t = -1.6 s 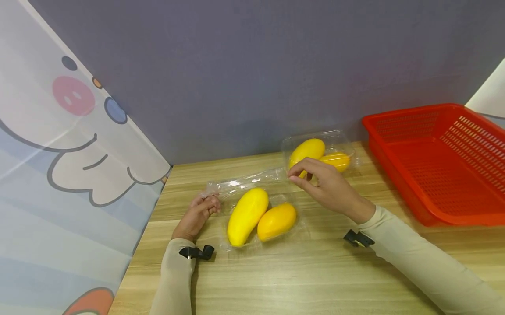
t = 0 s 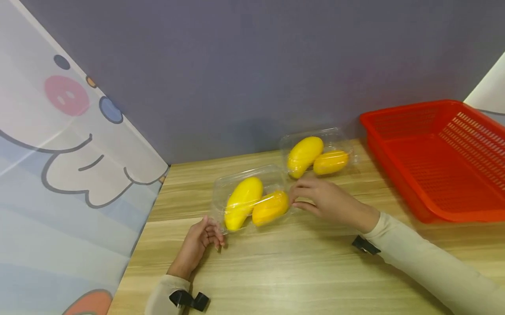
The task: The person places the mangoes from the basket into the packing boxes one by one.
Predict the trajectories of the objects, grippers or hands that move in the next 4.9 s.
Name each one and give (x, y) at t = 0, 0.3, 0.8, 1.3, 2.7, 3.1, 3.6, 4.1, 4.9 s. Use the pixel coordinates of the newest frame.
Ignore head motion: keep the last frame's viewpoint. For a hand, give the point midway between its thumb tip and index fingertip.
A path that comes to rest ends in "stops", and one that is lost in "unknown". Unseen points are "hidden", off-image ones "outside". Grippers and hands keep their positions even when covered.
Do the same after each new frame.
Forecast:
left hand: (208, 227) (213, 230) (217, 230) (217, 230) (221, 239) stops

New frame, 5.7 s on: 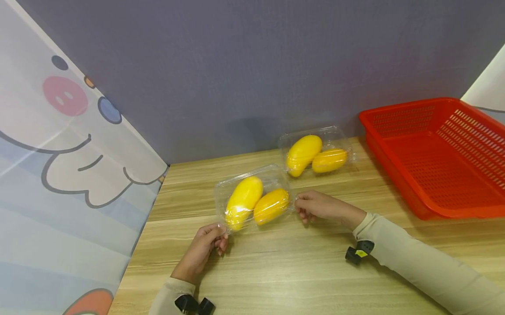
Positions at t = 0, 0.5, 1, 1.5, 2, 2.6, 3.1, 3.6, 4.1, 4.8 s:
clear plastic clamshell box with two mangoes: (254, 199) (254, 199) (254, 199) (254, 199) (253, 198) (253, 198) (251, 196) (250, 189) (248, 181) (248, 174)
right hand: (299, 212) (299, 212) (298, 206) (288, 201) (283, 204) (280, 206) (278, 204) (274, 197) (271, 189) (267, 180)

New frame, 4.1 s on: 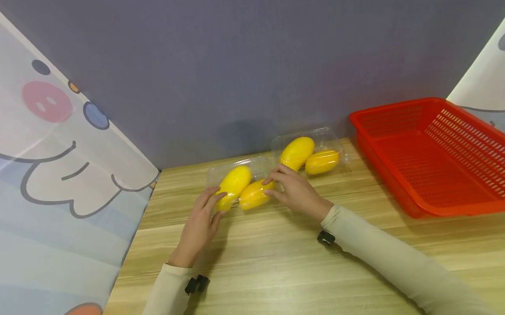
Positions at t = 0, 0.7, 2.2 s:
left hand: (222, 207) (221, 195) unknown
right hand: (264, 192) (260, 183) unknown

